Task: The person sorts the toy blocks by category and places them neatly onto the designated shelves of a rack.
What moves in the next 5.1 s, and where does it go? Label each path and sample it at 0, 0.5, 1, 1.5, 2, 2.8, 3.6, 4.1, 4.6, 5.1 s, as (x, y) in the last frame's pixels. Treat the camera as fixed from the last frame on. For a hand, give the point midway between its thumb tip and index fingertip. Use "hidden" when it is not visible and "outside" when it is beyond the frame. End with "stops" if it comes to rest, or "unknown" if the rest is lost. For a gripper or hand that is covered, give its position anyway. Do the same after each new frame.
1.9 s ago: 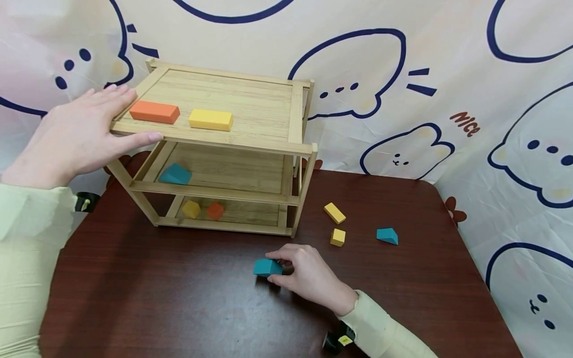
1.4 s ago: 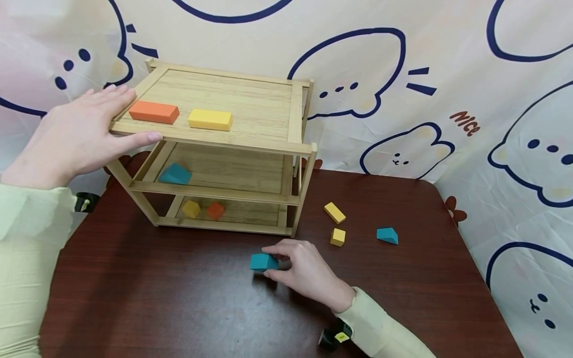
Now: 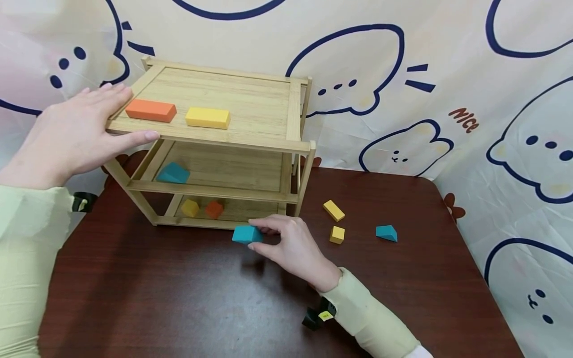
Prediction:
teal triangular block: (246, 235) (235, 225) (221, 210) (216, 198) (213, 190) (207, 180) stops
right hand: (243, 235) (231, 226) (220, 211) (214, 199) (209, 190) (203, 178) (201, 175) (200, 174) (200, 173) (204, 172)

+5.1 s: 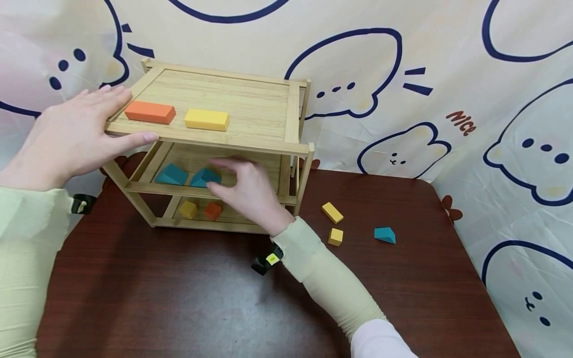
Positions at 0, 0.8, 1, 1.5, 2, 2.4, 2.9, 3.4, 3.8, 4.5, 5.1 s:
orange cube: hidden (317, 285) (317, 285) (317, 285) (317, 285) (317, 285) (317, 285) (317, 285) (318, 285) (318, 283) (310, 270)
right hand: (203, 173) (220, 181) (230, 184) (257, 201) (281, 223) (289, 239) (299, 267) (304, 283) (307, 285) (308, 284) (302, 269)

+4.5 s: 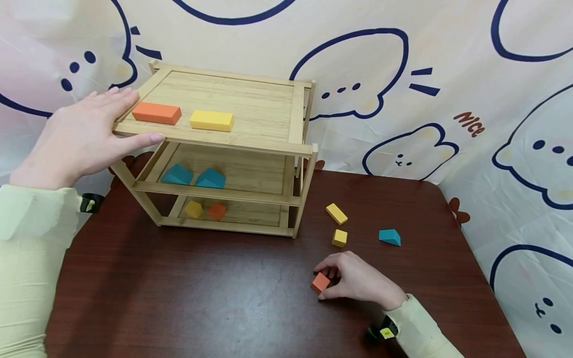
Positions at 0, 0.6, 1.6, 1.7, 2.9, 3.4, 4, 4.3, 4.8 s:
orange cube: (321, 283) (312, 271) (298, 252) (296, 251) (281, 247) (273, 248) (267, 246) (263, 245) (253, 242)
right hand: (311, 285) (305, 270) (292, 252) (290, 251) (275, 246) (267, 247) (261, 245) (258, 244) (248, 241)

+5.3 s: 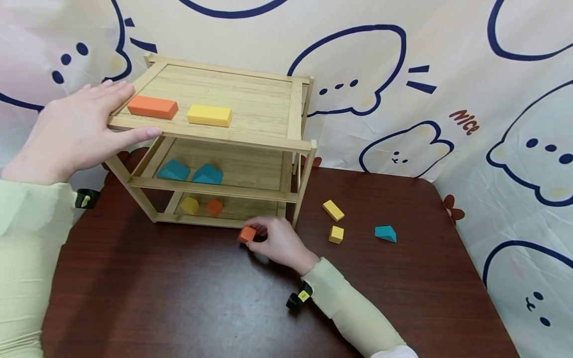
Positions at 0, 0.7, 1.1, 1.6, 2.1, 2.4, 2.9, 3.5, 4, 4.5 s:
orange cube: (247, 235) (241, 227) (240, 223) (240, 218) (238, 215) stops
right hand: (239, 235) (234, 227) (233, 223) (233, 218) (231, 215) (231, 212) (232, 210) (231, 210) (232, 214) (226, 225)

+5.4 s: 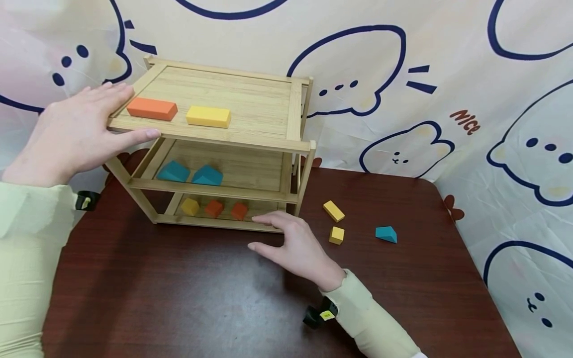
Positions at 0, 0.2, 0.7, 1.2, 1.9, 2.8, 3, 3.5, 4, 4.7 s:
right hand: (244, 233) (253, 231) (277, 220) (303, 204) (330, 193) (338, 202) (338, 207) (334, 222) (332, 233) (330, 232)

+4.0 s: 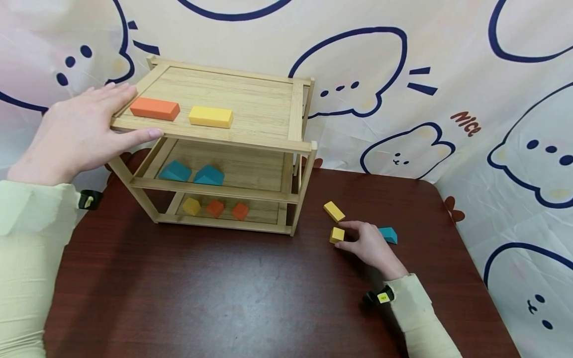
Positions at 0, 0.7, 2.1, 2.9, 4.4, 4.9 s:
yellow cube: (338, 236) (337, 233) (331, 228) (323, 231) (303, 242) (292, 245)
right hand: (332, 233) (331, 233) (325, 228) (317, 232) (296, 244) (285, 248)

